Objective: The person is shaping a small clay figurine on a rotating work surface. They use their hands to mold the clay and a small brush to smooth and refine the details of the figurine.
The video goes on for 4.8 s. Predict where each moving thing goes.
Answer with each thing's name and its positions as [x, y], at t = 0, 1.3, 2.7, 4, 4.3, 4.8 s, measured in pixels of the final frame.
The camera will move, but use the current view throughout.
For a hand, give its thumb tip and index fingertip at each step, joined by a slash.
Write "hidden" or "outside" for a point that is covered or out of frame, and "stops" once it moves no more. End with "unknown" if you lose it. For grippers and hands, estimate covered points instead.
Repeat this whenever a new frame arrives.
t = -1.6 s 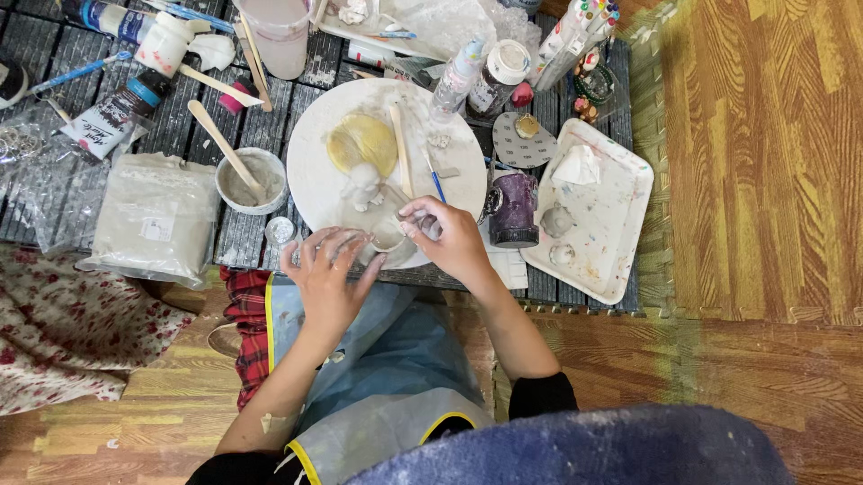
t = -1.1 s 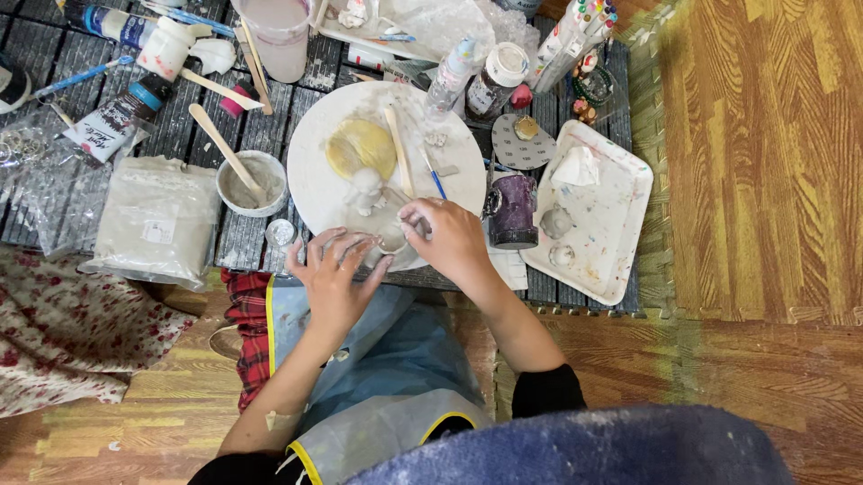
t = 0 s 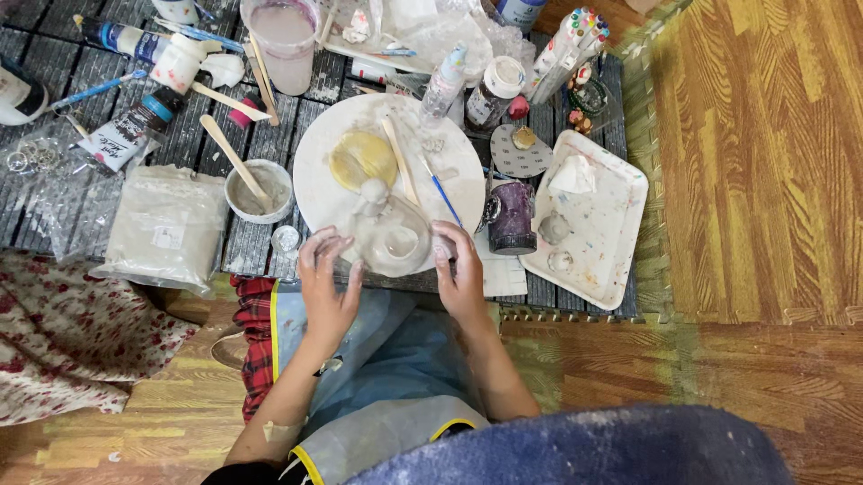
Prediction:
clay figurine on oval base: [386, 230] [417, 223] [378, 221] [349, 207] stops
left hand: [360, 263]/[349, 240] [426, 263]/[430, 239] [385, 260]/[362, 239] [365, 249]/[356, 239] [367, 252]/[358, 238] [359, 245]/[353, 239]
right hand: [439, 249]/[437, 229] [459, 216]/[455, 212] [417, 241]/[408, 228] [378, 236]/[372, 228] [379, 231]/[373, 221] [381, 236]/[370, 221]

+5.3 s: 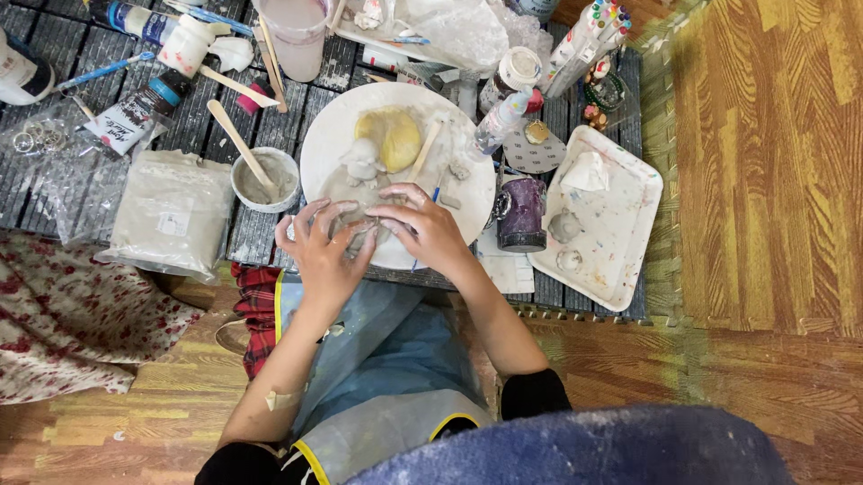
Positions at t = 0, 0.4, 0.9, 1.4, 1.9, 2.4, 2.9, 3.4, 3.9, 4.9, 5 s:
clay figurine on oval base: [357, 195] [361, 196] [362, 196] [361, 197] [358, 195] [355, 201] [353, 194] [346, 178] [368, 210] [417, 220] [417, 220]
left hand: [373, 236]/[364, 226] [378, 239]/[364, 225] [375, 238]/[364, 228] [377, 239]/[364, 227] [373, 236]/[364, 226] [347, 242]/[313, 202] [339, 213]/[318, 184] [328, 188]/[309, 162] [332, 219]/[326, 201] [412, 264]/[410, 241] [412, 264]/[411, 241]
right hand: [386, 222]/[373, 207] [404, 225]/[385, 214] [403, 230]/[383, 218] [398, 222]/[384, 212] [388, 229]/[378, 216] [387, 218]/[387, 205] [367, 214]/[378, 207] [367, 197]/[372, 193] [419, 213]/[416, 200] [441, 212]/[434, 207] [439, 213]/[433, 208]

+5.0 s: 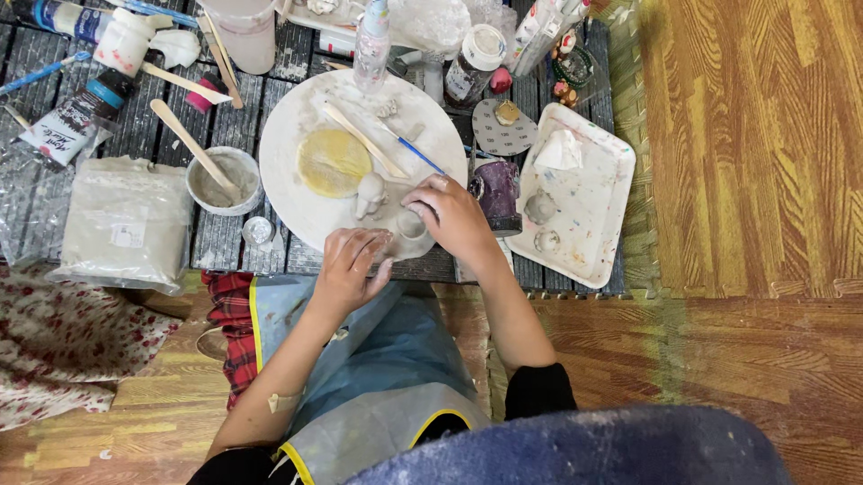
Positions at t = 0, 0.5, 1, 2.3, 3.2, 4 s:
clay figurine on oval base: [391, 216] [391, 214] [394, 217] [356, 212] [309, 176] [303, 178]
thin blue paintbrush: [415, 152] [415, 152] [415, 152] [424, 183] [394, 232] [394, 202]
left hand: [389, 261]/[386, 238] [389, 258]/[386, 236] [390, 256]/[389, 233] [388, 245]/[375, 230] [308, 231]/[301, 209] [304, 226]/[296, 211]
right hand: [414, 206]/[407, 201] [410, 208]/[405, 202] [438, 214]/[429, 201] [435, 199]/[437, 180] [414, 219]/[401, 225] [408, 186]/[390, 201]

